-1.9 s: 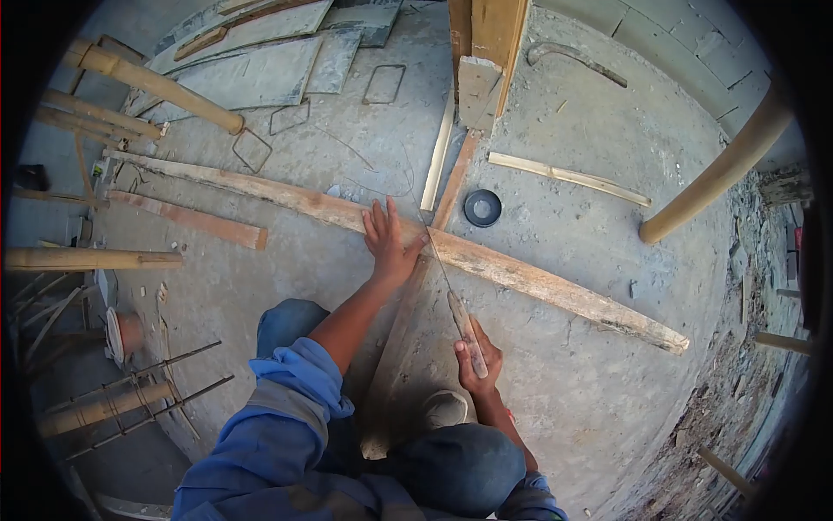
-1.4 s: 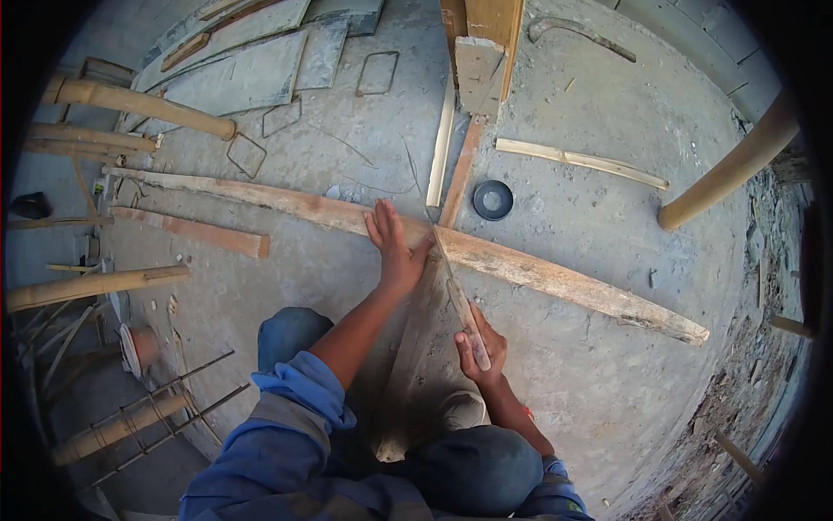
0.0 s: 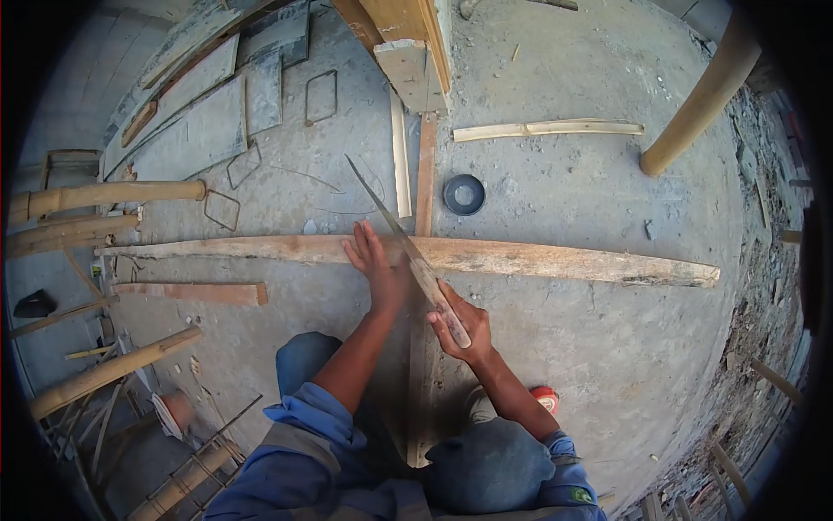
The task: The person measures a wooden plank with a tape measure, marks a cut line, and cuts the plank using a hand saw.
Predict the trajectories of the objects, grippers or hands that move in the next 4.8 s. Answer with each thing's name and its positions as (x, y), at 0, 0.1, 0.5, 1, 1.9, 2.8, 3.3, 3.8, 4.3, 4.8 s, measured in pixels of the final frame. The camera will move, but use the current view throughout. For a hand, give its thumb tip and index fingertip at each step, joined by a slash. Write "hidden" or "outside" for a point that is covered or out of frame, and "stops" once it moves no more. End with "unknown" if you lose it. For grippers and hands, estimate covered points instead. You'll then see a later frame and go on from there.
long wooden plank: (341, 249) (338, 249) (337, 250) (338, 248) (306, 257) (177, 293) (138, 301) (206, 237) (228, 231) (245, 233)
hand saw with wooden handle: (414, 254) (421, 261) (412, 253) (436, 280) (440, 271) hidden hidden (252, 451) (310, 374) (430, 417)
left hand: (405, 253)/(370, 226) (403, 252)/(368, 225) (409, 252)/(368, 226) (405, 251)/(363, 226) (391, 250)/(338, 246) (195, 297)/(224, 257) (71, 306)/(114, 253) (188, 201)/(227, 184) (217, 204)/(263, 184) (220, 213)/(298, 182)
right hand: (444, 326)/(455, 293) (452, 336)/(462, 303) (444, 329)/(455, 295) (460, 347)/(470, 315) (479, 355)/(491, 310) unknown

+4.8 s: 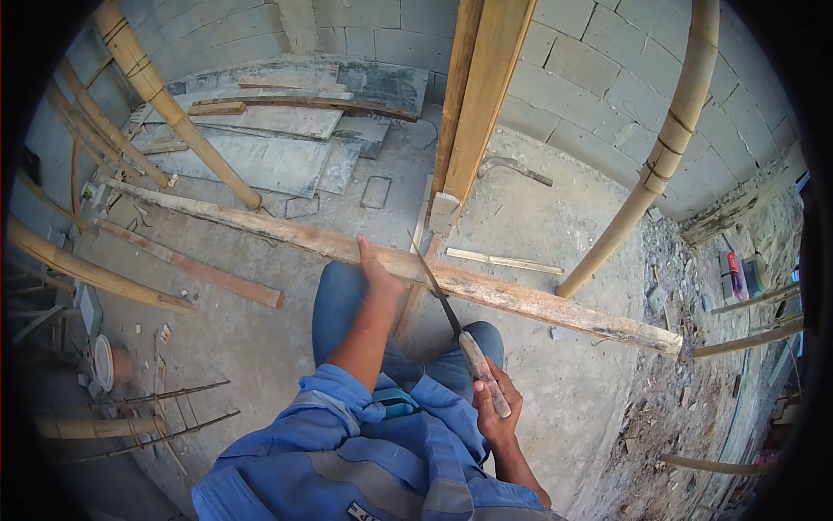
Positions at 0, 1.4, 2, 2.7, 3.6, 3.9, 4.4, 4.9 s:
hand saw with wooden handle: (452, 318) (418, 283) (414, 289) (424, 285) (403, 271) (420, 297) (433, 317) (437, 336)
left hand: (359, 236)/(386, 242) (366, 242)/(381, 250) (362, 244)/(377, 251) (366, 236)/(383, 245) (355, 239)/(373, 250) (372, 241)/(375, 257) (376, 246)/(379, 261) (372, 240)/(377, 251)
right hand: (472, 379)/(482, 358) (425, 334)/(439, 311) (421, 339)/(436, 316) (434, 339)/(446, 319) (406, 313)/(421, 292) (433, 348)/(445, 327) (441, 365)/(454, 344) (440, 387)/(457, 362)

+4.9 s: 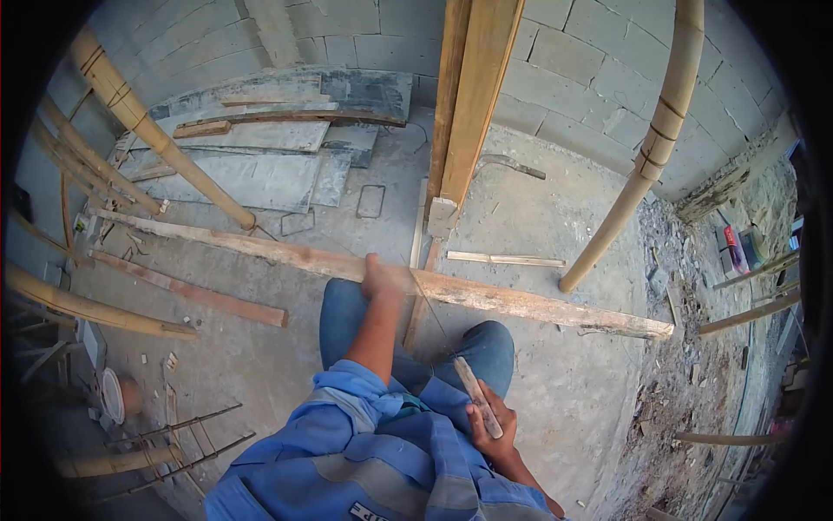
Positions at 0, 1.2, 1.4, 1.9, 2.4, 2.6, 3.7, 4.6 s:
hand saw with wooden handle: (450, 345) (416, 292) (441, 329) (436, 323) (423, 293) (423, 306) (424, 304) (436, 305)
right hand: (458, 395)/(472, 369) (424, 335)/(436, 316) (448, 375)/(459, 354) (445, 372)/(458, 348) (433, 337)/(444, 319) (432, 355)/(444, 334) (432, 355)/(446, 332) (447, 356)/(459, 336)

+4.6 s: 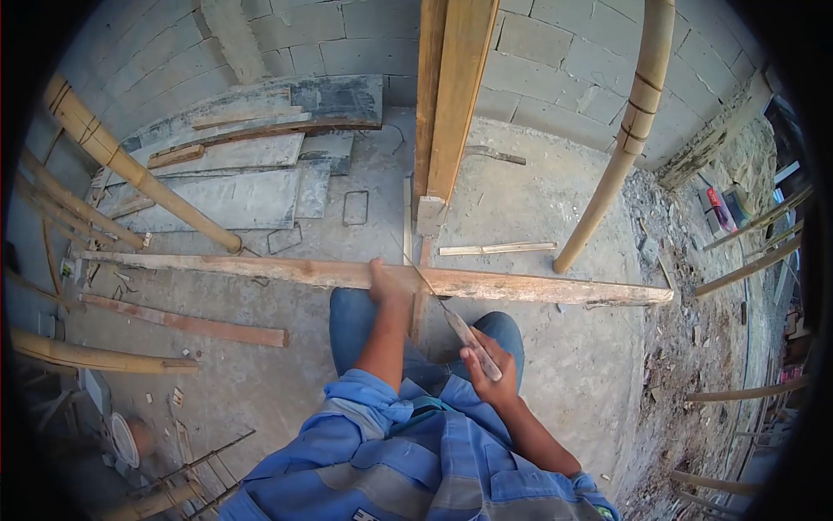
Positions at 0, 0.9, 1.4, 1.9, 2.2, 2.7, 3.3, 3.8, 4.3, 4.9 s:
hand saw with wooden handle: (442, 305) (442, 311) (429, 292) (422, 281) (453, 337) (442, 319) (415, 283) (422, 294) (439, 316) (450, 332)
right hand: (462, 353)/(469, 332) (454, 358)/(463, 332) (443, 337)/(452, 314) (434, 327)/(443, 304) (464, 385)/(477, 355) (454, 365)/(463, 340) (426, 330)/(437, 306) (435, 337)/(445, 314) (453, 358)/(464, 333) (463, 383)/(474, 354)

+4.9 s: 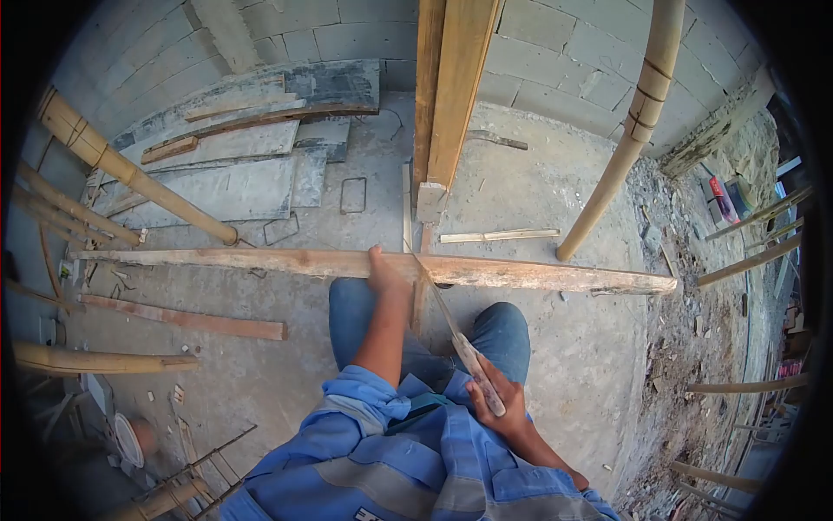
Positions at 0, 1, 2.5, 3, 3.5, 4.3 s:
long wooden plank: (359, 264) (359, 262) (364, 270) (361, 270) (360, 271) (325, 265)
hand saw with wooden handle: (453, 327) (430, 278) (431, 282) (423, 270) (423, 272) (404, 265)
right hand: (467, 380)/(478, 349) (439, 322)/(449, 296) (453, 323)/(460, 301) (432, 308)/(442, 285) (434, 309)/(443, 285) (429, 307)/(436, 292)

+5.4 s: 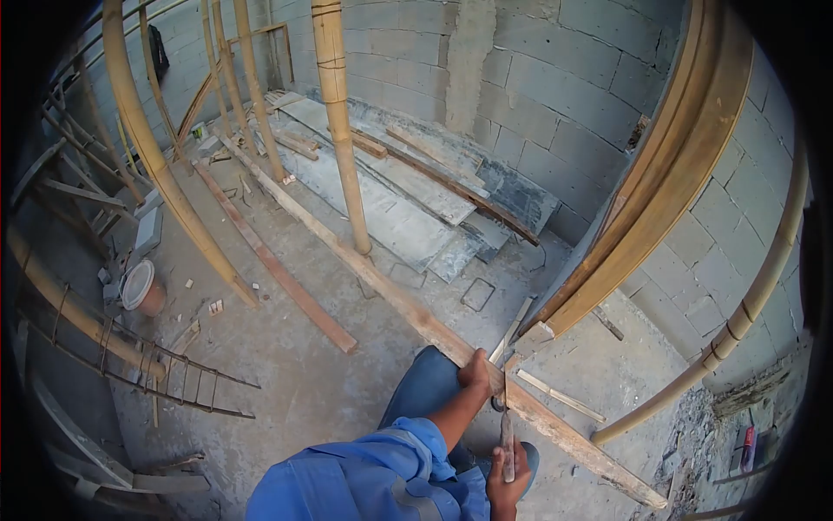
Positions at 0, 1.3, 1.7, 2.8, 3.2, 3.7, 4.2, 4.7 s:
long wooden plank: (446, 340) (462, 350) stops
hand saw with wooden handle: (505, 414) (510, 393) (510, 383) (513, 437) (511, 412) (519, 425) (513, 435) (515, 441)
right hand: (501, 444)/(511, 435) (496, 429)/(512, 418) (499, 412)/(514, 402) (499, 470)/(518, 456) (500, 440)/(517, 430) (504, 456)/(521, 443) (496, 468)/(516, 455) (498, 470)/(518, 456)

